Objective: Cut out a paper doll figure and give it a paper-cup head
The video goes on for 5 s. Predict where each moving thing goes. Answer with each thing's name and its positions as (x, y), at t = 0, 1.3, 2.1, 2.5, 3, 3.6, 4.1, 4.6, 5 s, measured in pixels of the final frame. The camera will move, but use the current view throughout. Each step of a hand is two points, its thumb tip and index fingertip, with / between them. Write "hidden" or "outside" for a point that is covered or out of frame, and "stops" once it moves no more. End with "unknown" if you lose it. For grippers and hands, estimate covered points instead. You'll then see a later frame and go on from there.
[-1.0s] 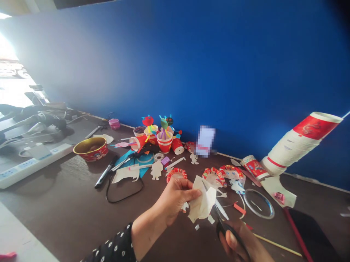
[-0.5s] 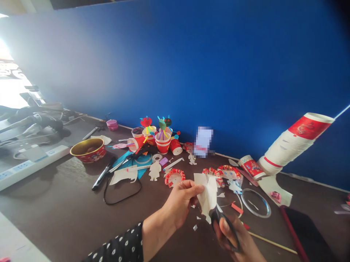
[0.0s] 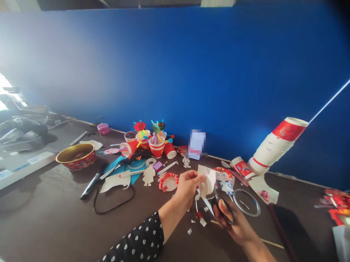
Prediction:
white paper doll cutout: (207, 180) (211, 181) (211, 185) (212, 185) (211, 186) (208, 185) (205, 184) (201, 184) (212, 176)
black-handled scissors: (216, 202) (215, 203) (221, 200) (221, 200) (221, 201) (221, 203) (219, 204) (217, 205) (223, 198)
left hand: (207, 175)/(202, 180) (210, 177)/(202, 183) (213, 180)/(209, 183) (214, 180)/(210, 182) (215, 181)/(211, 183) (210, 181)/(206, 182) (207, 181)/(203, 181) (204, 180)/(200, 181) (209, 175)/(209, 177)
right hand: (219, 201)/(219, 215) (211, 203)/(215, 216) (221, 202)/(221, 215) (222, 202)/(221, 213) (221, 204)/(217, 211) (221, 205)/(221, 216) (221, 206)/(223, 220) (219, 208)/(223, 225) (221, 199)/(221, 215)

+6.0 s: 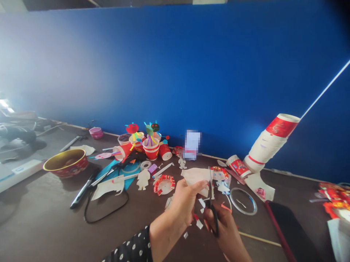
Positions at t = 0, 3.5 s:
left hand: (208, 182)/(206, 179) (203, 187)/(201, 172)

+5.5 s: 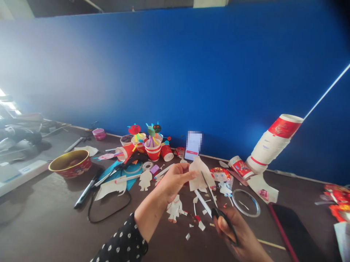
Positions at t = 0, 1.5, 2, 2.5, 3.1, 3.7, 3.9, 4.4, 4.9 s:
white paper doll cutout: (200, 175) (208, 184) (214, 186) (212, 186) (207, 183) (205, 182) (205, 181) (210, 188) (207, 185)
left hand: (201, 175)/(202, 172) (211, 182)/(210, 180) (215, 184)/(209, 183) (213, 183)/(208, 180) (210, 184)/(204, 177) (208, 183)/(204, 178) (207, 183)/(204, 179) (213, 189)/(208, 184) (210, 180)/(211, 177)

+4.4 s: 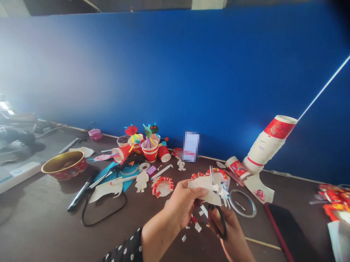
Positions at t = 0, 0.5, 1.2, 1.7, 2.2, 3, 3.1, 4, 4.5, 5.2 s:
white paper doll cutout: (206, 189) (202, 186) (195, 177) (193, 173) (201, 179) (202, 180) (203, 181) (201, 181) (199, 180) (197, 179)
left hand: (209, 190)/(204, 185) (206, 181)/(207, 178) (195, 171)/(194, 172) (196, 172)/(192, 168) (202, 180)/(202, 183) (204, 181)/(204, 183) (205, 183)/(205, 183) (202, 183)/(202, 185) (200, 183)/(201, 185) (198, 182)/(198, 184)

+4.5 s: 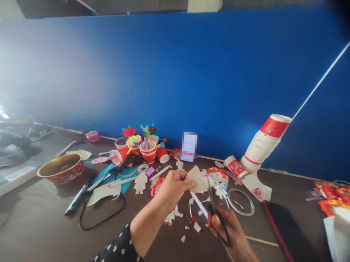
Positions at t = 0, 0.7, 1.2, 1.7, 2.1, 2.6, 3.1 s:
white paper doll cutout: (197, 180) (195, 179) (196, 179) (198, 184) (198, 186) (201, 190) (203, 201)
left hand: (198, 183)/(199, 184) (196, 182)/(196, 184) (196, 176)/(194, 178) (201, 183)/(198, 184) (201, 184)/(198, 185) (204, 187)/(203, 187) (206, 184)/(200, 188)
right hand: (213, 215)/(212, 229) (209, 214)/(216, 229) (209, 214)/(217, 229) (215, 217)/(218, 230) (217, 217)/(217, 231) (218, 216)/(217, 231) (217, 220)/(217, 234)

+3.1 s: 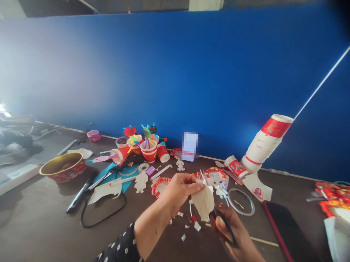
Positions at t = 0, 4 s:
right hand: (218, 220)/(217, 233) (211, 217)/(207, 228)

